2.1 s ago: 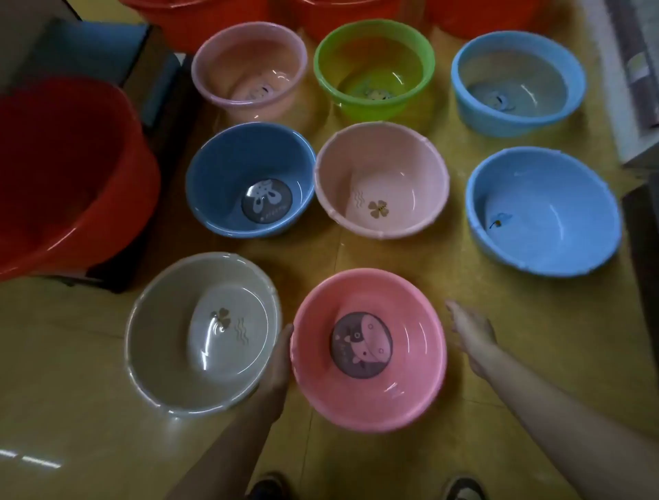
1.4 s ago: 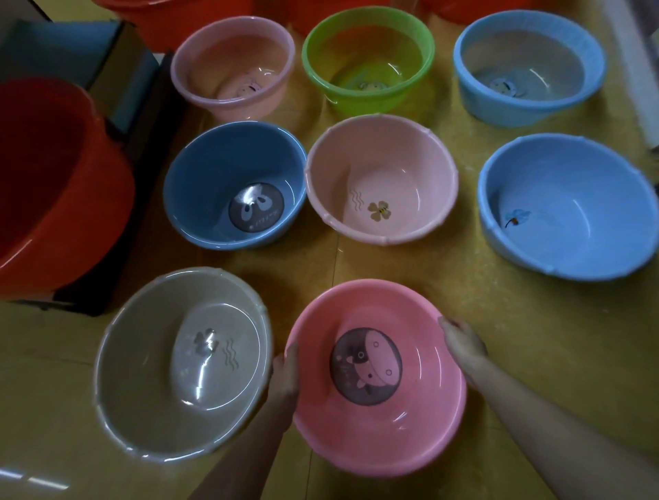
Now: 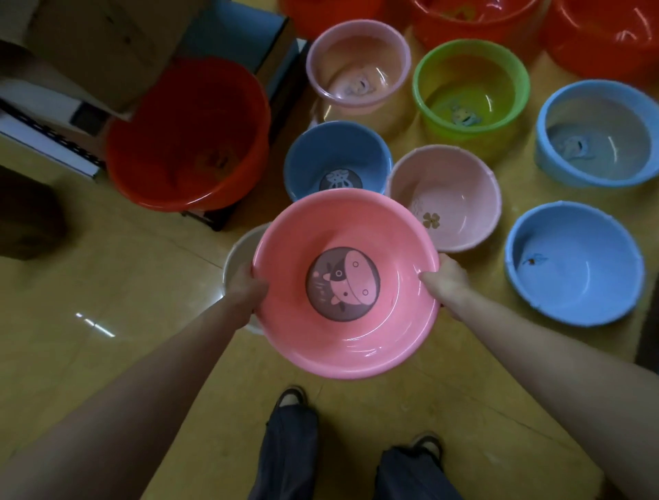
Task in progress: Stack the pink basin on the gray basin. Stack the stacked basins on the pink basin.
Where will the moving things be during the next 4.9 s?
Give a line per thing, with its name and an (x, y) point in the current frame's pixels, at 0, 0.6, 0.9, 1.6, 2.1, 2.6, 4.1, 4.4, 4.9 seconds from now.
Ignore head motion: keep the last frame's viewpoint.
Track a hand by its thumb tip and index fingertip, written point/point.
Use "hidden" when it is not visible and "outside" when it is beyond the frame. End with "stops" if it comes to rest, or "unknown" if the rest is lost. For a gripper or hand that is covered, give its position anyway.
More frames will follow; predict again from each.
pink basin with cow picture: (346, 282) (287, 275) (273, 270) (282, 272) (280, 277) (277, 279) (336, 253) (391, 244) (472, 231)
gray basin with clover picture: (245, 270) (245, 270) (245, 270) (245, 270) (245, 270) (245, 270) (334, 242) (394, 231) (481, 218)
left hand: (259, 283)/(264, 260) (211, 295)/(214, 273) (203, 285)/(207, 267) (224, 285)/(229, 275) (226, 288)/(229, 280) (225, 291)/(224, 279) (270, 247)/(260, 234) (320, 226)/(310, 208) (396, 204)/(389, 188)
right hand: (423, 272)/(423, 261) (358, 263)/(367, 250) (341, 256)/(350, 247) (333, 264)/(342, 255) (326, 269)/(337, 252) (324, 275)/(336, 255) (404, 258)/(416, 255) (465, 259)/(478, 254) (550, 260)/(564, 257)

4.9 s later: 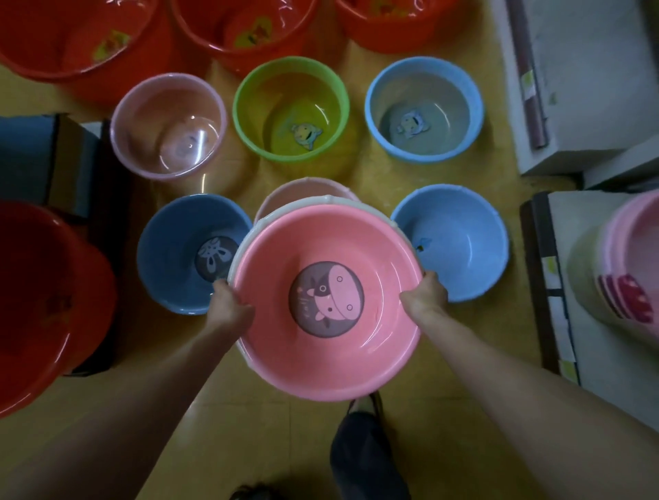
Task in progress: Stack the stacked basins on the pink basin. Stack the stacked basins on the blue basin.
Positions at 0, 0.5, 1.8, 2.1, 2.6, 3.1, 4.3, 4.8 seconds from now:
pink basin with cow picture: (327, 301) (377, 268) (456, 242) (452, 239) (451, 240) (447, 242) (389, 216) (323, 225)
gray basin with clover picture: (324, 295) (374, 260) (462, 239) (457, 236) (456, 237) (447, 237) (391, 208) (324, 218)
left hand: (244, 308)/(231, 291) (302, 264)/(286, 244) (400, 251)/(388, 243) (402, 249)/(386, 243) (404, 251)/(389, 245) (402, 249)/(383, 243) (323, 232)/(310, 224) (262, 250)/(253, 240)
right hand: (406, 295)/(419, 281) (452, 270)/(465, 261) (509, 230)/(522, 233) (502, 229)/(515, 231) (499, 227)/(512, 229) (495, 236)/(504, 230) (447, 199)/(465, 188) (379, 199)/(393, 188)

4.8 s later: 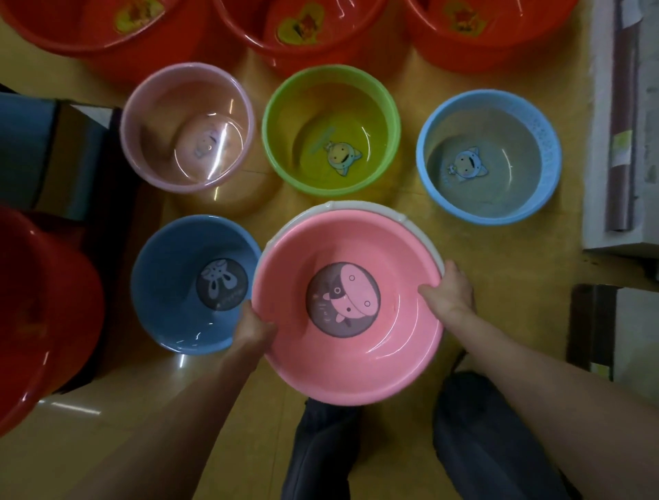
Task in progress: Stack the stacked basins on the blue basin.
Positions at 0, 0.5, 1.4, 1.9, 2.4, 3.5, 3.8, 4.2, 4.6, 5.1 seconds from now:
pink basin with cow picture: (347, 307) (335, 300) (337, 288) (348, 294) (325, 284) (194, 301) (192, 293) (185, 276) (196, 275) (203, 277)
gray basin with clover picture: (350, 299) (335, 294) (331, 285) (342, 290) (322, 276) (191, 302) (189, 295) (182, 278) (196, 279) (201, 280)
left hand: (269, 327)/(260, 309) (282, 325)/(267, 322) (287, 316)/(269, 319) (291, 323)/(274, 321) (253, 332)/(239, 327) (129, 342)/(125, 359) (149, 348)/(140, 349) (147, 324)/(136, 334) (160, 322)/(150, 334) (170, 326)/(152, 333)
right hand: (420, 287)/(439, 271) (390, 271)/(400, 255) (381, 263)/(389, 246) (392, 266)/(399, 251) (376, 233)/(387, 213) (235, 248)/(249, 235) (228, 248)/(234, 233) (223, 234)/(226, 221) (232, 234)/(237, 221) (241, 242)/(244, 233)

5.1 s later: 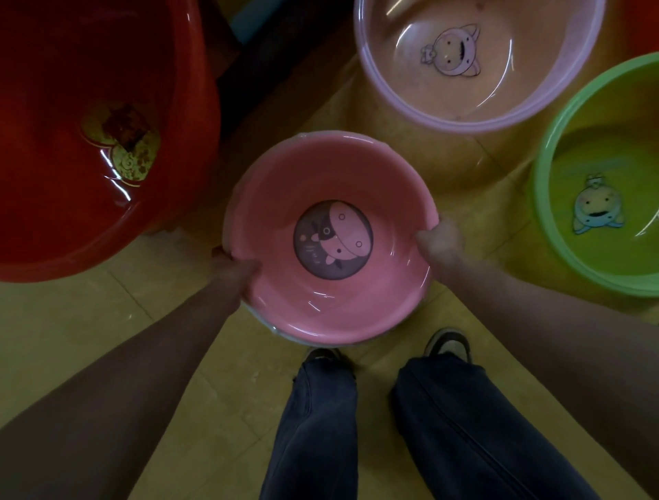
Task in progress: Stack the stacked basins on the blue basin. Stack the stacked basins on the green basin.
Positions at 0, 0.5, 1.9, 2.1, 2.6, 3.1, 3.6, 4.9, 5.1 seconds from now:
pink basin with cow picture: (334, 237) (373, 246) outside outside outside outside outside outside outside
gray basin with clover picture: (329, 239) (368, 245) outside outside outside outside outside outside outside
left hand: (260, 267)/(231, 252) (274, 267)/(252, 248) outside outside outside outside outside outside outside
right hand: (414, 236)/(419, 222) (475, 245)/(490, 229) outside outside outside outside outside outside outside

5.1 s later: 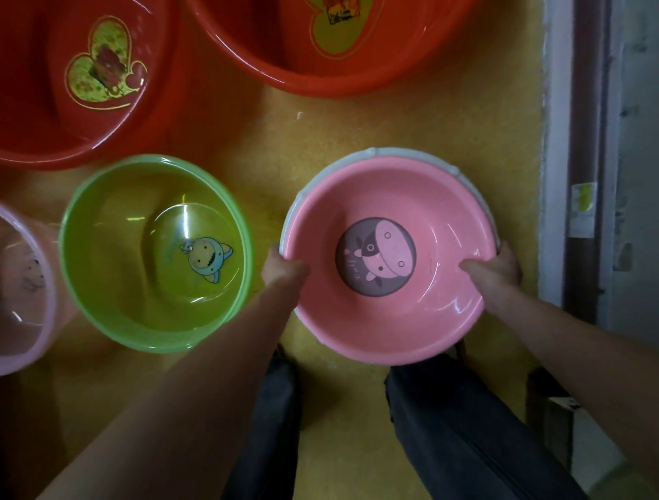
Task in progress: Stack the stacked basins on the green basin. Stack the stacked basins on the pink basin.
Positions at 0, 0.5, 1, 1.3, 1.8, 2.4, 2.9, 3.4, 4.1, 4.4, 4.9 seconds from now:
pink basin with cow picture: (389, 260) (374, 287) (284, 313) (209, 319) (118, 322) (81, 300) (125, 276) (147, 268) (150, 254) (155, 266) (102, 292)
gray basin with clover picture: (389, 254) (373, 277) (280, 299) (205, 307) (113, 311) (77, 290) (119, 268) (141, 261) (146, 254) (151, 257) (98, 278)
left hand: (304, 270)/(292, 254) (271, 304)/(259, 280) (173, 353)/(162, 330) (95, 359)/(87, 339) (16, 381)/(20, 351) outside (63, 343)/(61, 329) (93, 332)/(90, 321) (108, 314)/(102, 313) (107, 331)/(102, 316) (33, 371)/(31, 344)
right hand: (461, 266)/(476, 248) (465, 280)/(486, 249) (389, 284)/(402, 248) (310, 290)/(328, 252) (206, 271)/(229, 224) (152, 243)/(172, 201) (174, 220)/(191, 183) (194, 213)/(206, 183) (172, 203)/(202, 173) (192, 208)/(204, 186) (149, 217)/(166, 188)

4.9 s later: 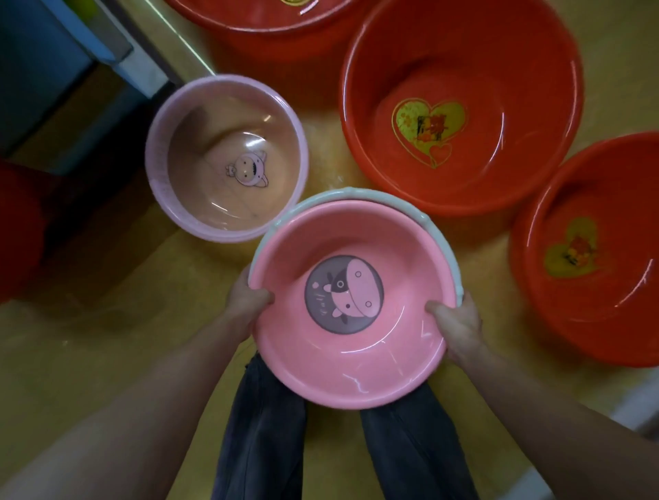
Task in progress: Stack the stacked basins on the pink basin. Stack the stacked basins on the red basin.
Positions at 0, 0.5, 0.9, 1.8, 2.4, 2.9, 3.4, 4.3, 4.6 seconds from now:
pink basin with cow picture: (351, 304) (322, 272) (283, 245) (213, 211) (207, 168) (211, 158) (223, 161) (219, 153) (217, 154)
gray basin with clover picture: (356, 294) (324, 259) (284, 233) (213, 200) (206, 157) (211, 149) (222, 153) (219, 151) (216, 151)
left hand: (267, 300)/(263, 267) (227, 290)/(215, 256) (191, 273)/(183, 245) (126, 242)/(121, 216) (139, 214)/(128, 195) (150, 200)/(141, 182) (168, 205)/(159, 189) (159, 171)/(167, 168) (157, 172)/(167, 168)
right hand: (427, 307)/(441, 293) (406, 249)/(425, 224) (360, 211)/(386, 184) (290, 175)/(313, 153) (272, 127)/(285, 110) (268, 122)/(282, 102) (272, 129)/(284, 110) (258, 112)/(274, 117) (261, 115)/(275, 114)

